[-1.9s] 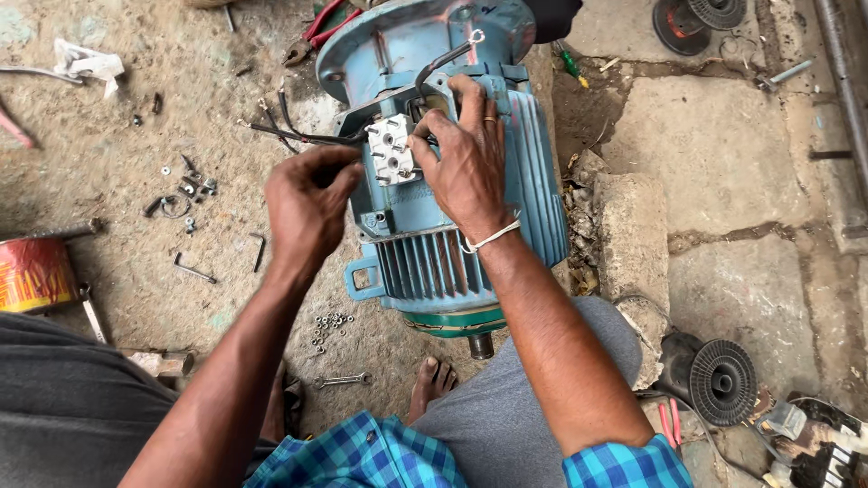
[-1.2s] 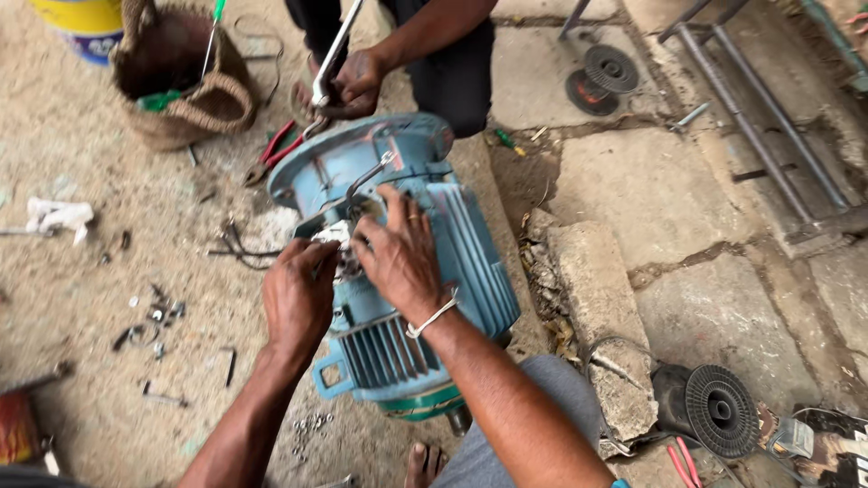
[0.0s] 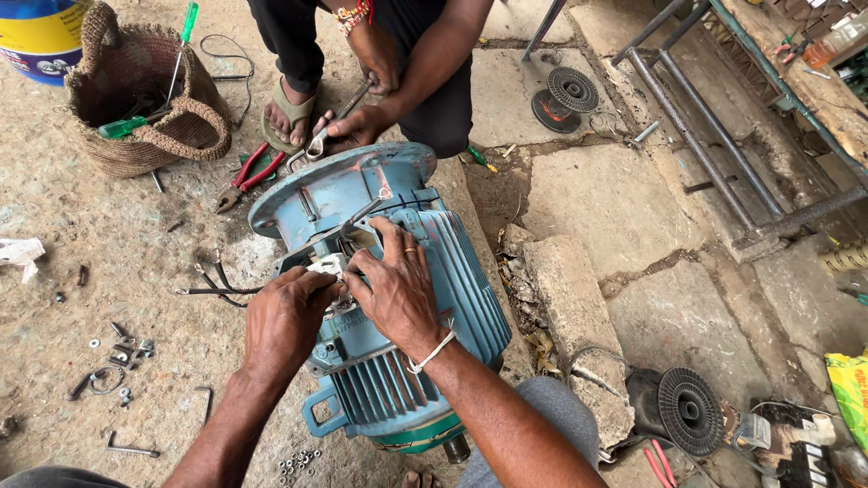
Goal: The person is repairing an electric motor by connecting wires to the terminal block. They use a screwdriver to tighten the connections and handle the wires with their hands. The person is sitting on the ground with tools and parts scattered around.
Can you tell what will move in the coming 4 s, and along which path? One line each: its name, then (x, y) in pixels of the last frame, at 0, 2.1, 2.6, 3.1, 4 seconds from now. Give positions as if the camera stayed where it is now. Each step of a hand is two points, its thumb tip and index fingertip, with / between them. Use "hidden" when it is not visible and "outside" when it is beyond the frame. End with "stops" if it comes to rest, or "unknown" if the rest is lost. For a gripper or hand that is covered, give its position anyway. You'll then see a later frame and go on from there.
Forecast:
left hand: (340, 290)/(331, 281) (357, 252)/(353, 244) (350, 243)/(358, 224) (345, 258)/(337, 239) (306, 291)/(304, 269)

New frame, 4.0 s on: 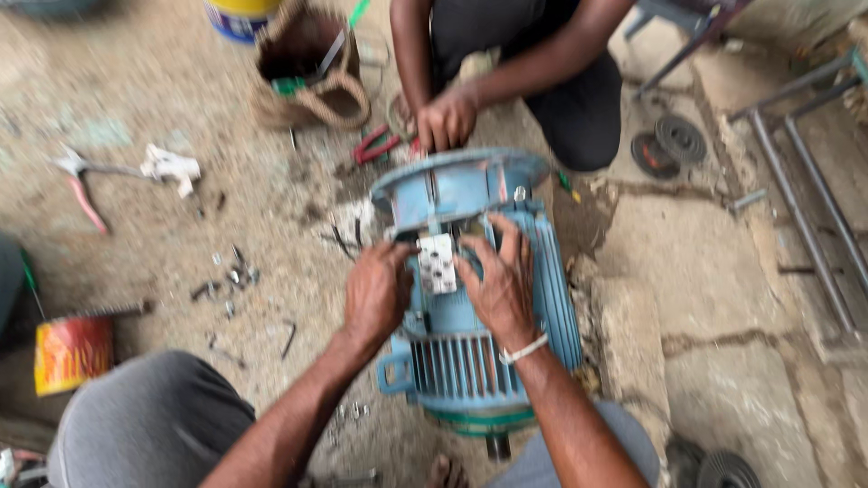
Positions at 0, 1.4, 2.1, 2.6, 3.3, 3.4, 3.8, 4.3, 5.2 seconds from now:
bunch of black lead wires: (346, 243) (367, 259) (363, 262) (339, 248) (354, 250) stops
left hand: (413, 269)/(416, 249) (366, 270)/(362, 256) (364, 273)/(359, 259) (384, 272)/(381, 259) (445, 278)/(434, 267) (443, 272)/(437, 258) (438, 270)/(434, 251) (435, 272)/(436, 252) (445, 271)/(431, 258)
right hand: (456, 262)/(466, 242) (456, 269)/(439, 259) (454, 279)/(443, 262) (461, 265)/(452, 263) (455, 273)/(474, 269) (453, 270)/(470, 264) (454, 269)/(471, 259) stops

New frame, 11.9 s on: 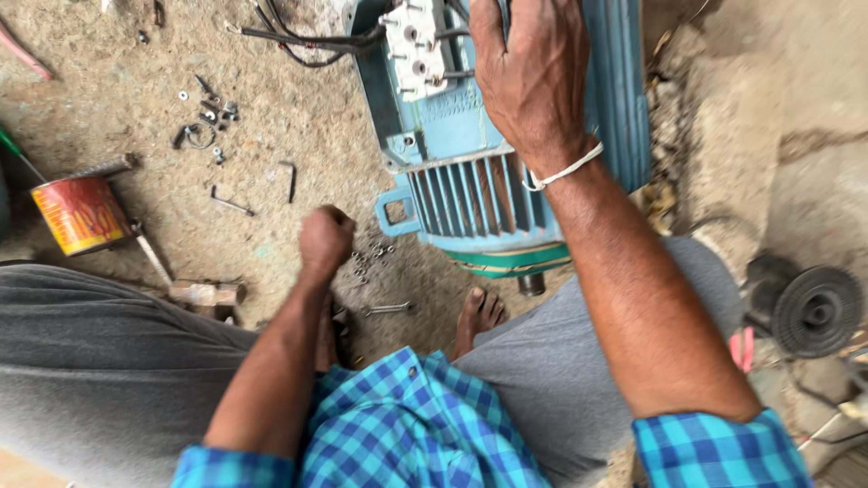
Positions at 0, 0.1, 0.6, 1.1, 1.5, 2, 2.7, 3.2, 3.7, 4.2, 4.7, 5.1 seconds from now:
left hand: (354, 217)/(348, 219) (336, 181)/(338, 184) (230, 6)/outside (397, 46)/(423, 42) (447, 81)/(448, 39) (481, 51)/(450, 63) (479, 59)/(477, 69) (472, 55)/(476, 61) (486, 55)/(489, 60) (481, 54)/(475, 55) outside (450, 18)/(443, 6)
right hand: outside outside outside outside outside outside (511, 63)/outside outside outside outside (494, 5)/outside (461, 30)/(494, 8)

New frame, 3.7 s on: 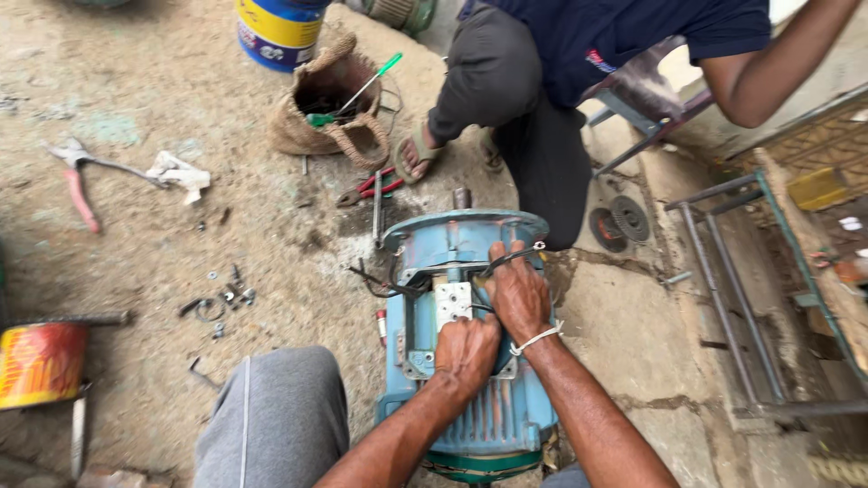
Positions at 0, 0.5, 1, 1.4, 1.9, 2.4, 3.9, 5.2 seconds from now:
black lead wire with ring terminal: (513, 255) (513, 255) (513, 255) (513, 255) (513, 255) (513, 255) (502, 280) (479, 294)
left hand: (484, 333)/(484, 335) (487, 334)/(479, 332) (473, 299)/(465, 299) (484, 319)/(477, 310) (482, 322)/(480, 312) (484, 319)/(473, 314) (496, 278)/(492, 259) (470, 289)/(461, 297)
right hand: (489, 281)/(496, 255) (492, 305)/(500, 292) (507, 320)/(505, 310) (491, 327)/(505, 320) (493, 325)/(500, 316) (491, 322)/(503, 312) (490, 300)/(494, 299) (486, 310)/(479, 292)

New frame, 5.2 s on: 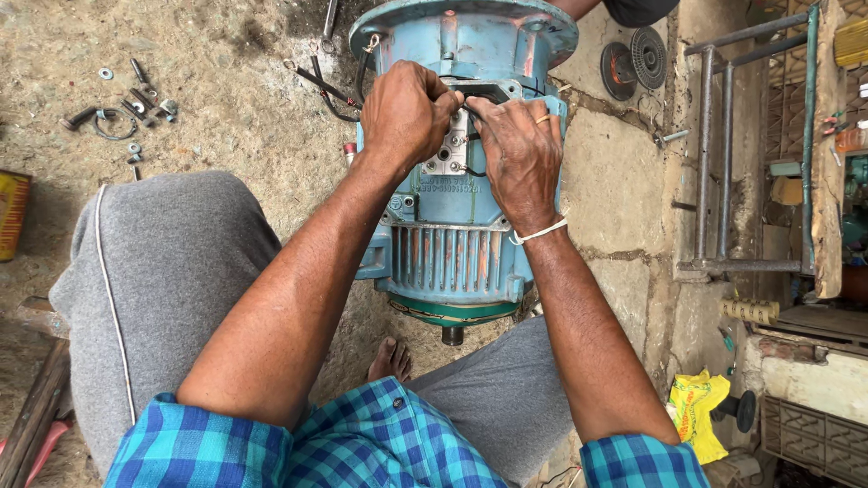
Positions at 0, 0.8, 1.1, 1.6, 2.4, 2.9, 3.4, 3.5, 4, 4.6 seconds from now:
black lead wire with ring terminal: (469, 107) (463, 110) (462, 112) (477, 112) (468, 111) (478, 110) hidden hidden hidden (494, 126)
bunch of black lead wires: (330, 91) (330, 91) (330, 91) (330, 91) (330, 91) (330, 91) (330, 91) (333, 94) (352, 108) (356, 101)
left hand: (459, 95)/(446, 107) (446, 114)/(450, 103) (446, 113)/(453, 106) (460, 116)/(447, 110) (453, 114)/(450, 106) (440, 126)/(445, 109) (428, 124)/(432, 102) (407, 109)/(411, 86) (376, 159)/(386, 115) (384, 130)/(409, 109)
right hand: (479, 124)/(472, 96) (482, 121)/(473, 101) (478, 122)/(473, 102) (496, 127)/(494, 111) (481, 108)/(496, 108) (471, 121)/(487, 114) (459, 111)/(481, 107) (485, 105)/(500, 101) (485, 132)/(486, 122) (414, 172)/(414, 154)

